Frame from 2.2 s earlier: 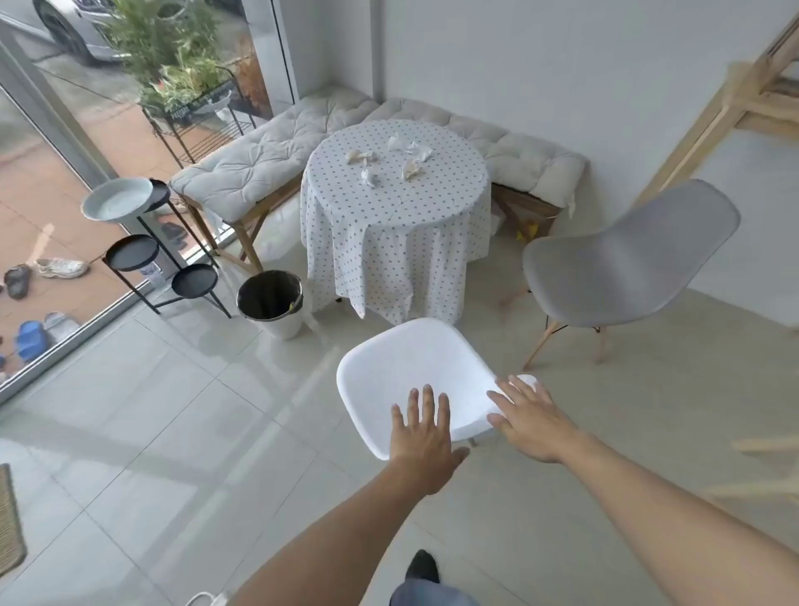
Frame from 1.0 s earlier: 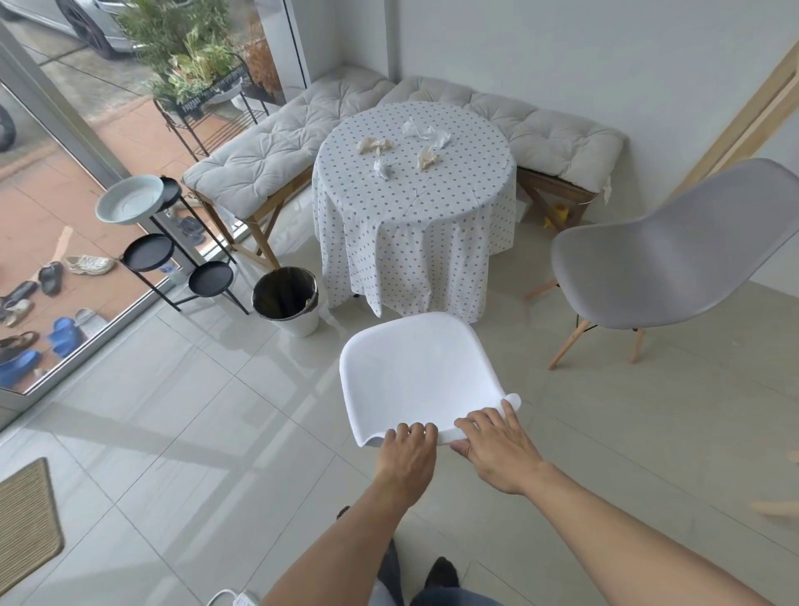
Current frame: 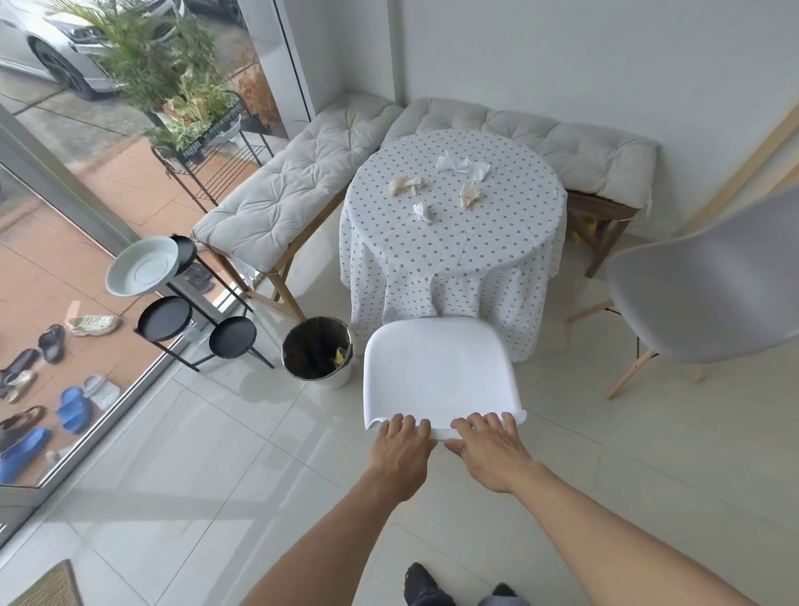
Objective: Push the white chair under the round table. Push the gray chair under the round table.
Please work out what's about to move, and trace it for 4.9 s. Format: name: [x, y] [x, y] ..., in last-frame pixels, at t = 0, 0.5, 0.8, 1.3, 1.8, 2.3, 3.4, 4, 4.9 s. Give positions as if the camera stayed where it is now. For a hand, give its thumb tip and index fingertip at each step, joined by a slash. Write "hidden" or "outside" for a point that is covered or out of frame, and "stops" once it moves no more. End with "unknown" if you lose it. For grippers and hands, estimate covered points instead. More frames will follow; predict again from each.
white chair: [441, 380] [427, 336] [426, 320] [423, 311] [431, 322] stops
left hand: [425, 440]/[419, 434] [396, 369]/[390, 365] [393, 340]/[388, 339] [386, 305]/[382, 305] [423, 298]/[424, 286] [601, 328]/[590, 294] outside/[789, 237] [767, 245]/[723, 229] outside
right hand: [451, 439]/[458, 428] [415, 371]/[425, 370] [420, 344]/[433, 343] [413, 310]/[429, 314] [447, 304]/[467, 300] [663, 350]/[682, 346] outside outside outside

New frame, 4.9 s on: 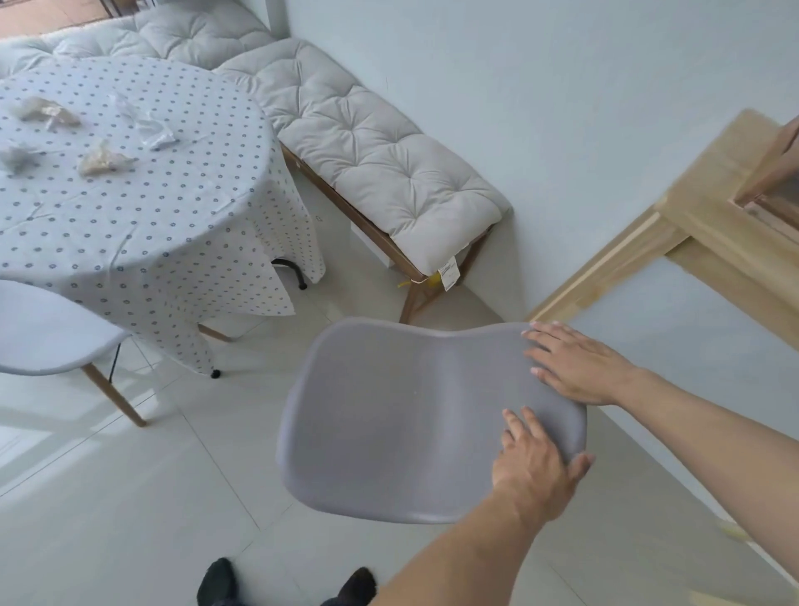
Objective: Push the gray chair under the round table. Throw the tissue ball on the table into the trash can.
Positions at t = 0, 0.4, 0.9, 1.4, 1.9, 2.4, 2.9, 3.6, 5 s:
gray chair: [431, 419] [428, 417] [373, 410] [302, 384] [274, 340] [274, 322] [277, 324] [277, 324] hidden
left hand: [585, 454]/[518, 410] [564, 450]/[540, 418] [493, 463]/[458, 431] [361, 444]/[346, 436] [293, 385]/[284, 382] [297, 354]/[269, 365] [102, 299]/[90, 295] outside [17, 157]/[29, 134]
right hand: [536, 368]/[530, 355] [537, 364]/[528, 354] [479, 381]/[482, 377] [386, 404]/[387, 370] [325, 357]/[346, 333] [324, 320]/[348, 296] [222, 279]/[263, 256] [2, 139]/[58, 122] [95, 161]/[91, 138]

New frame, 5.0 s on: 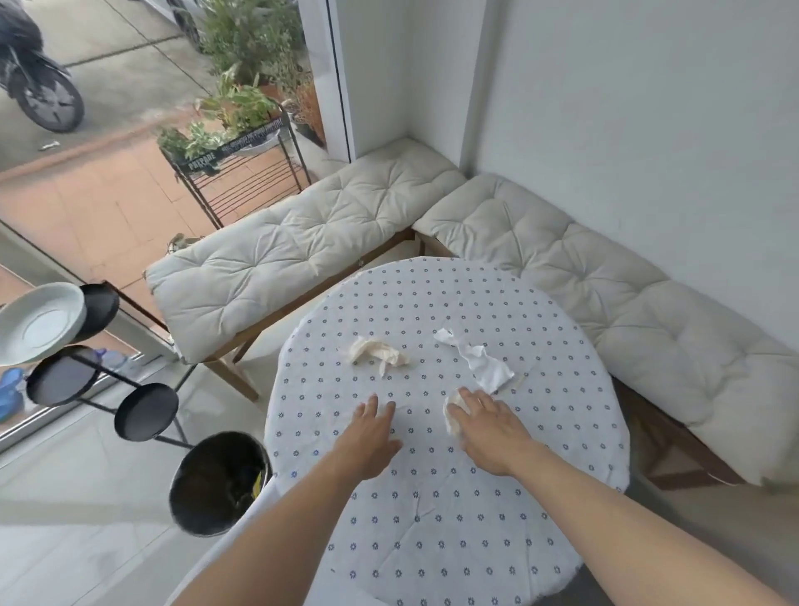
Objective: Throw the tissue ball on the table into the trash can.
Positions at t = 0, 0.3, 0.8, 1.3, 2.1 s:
curved beige crumpled tissue: [377, 354] [377, 354] [377, 353] [364, 374] [146, 453]
beige tissue wad: [454, 410] [457, 407] [462, 382] [455, 396] [211, 460]
long white crumpled tissue: [479, 361] [479, 361] [467, 358] [449, 369] [195, 432]
left hand: [396, 440]/[388, 400] [362, 426]/[375, 426] [374, 366]/[390, 342] [347, 378]/[363, 380] [109, 464]/[127, 457]
right hand: [472, 438]/[453, 403] [484, 419]/[464, 414] [487, 386]/[477, 381] [475, 389]/[464, 391] [220, 447]/[213, 449]

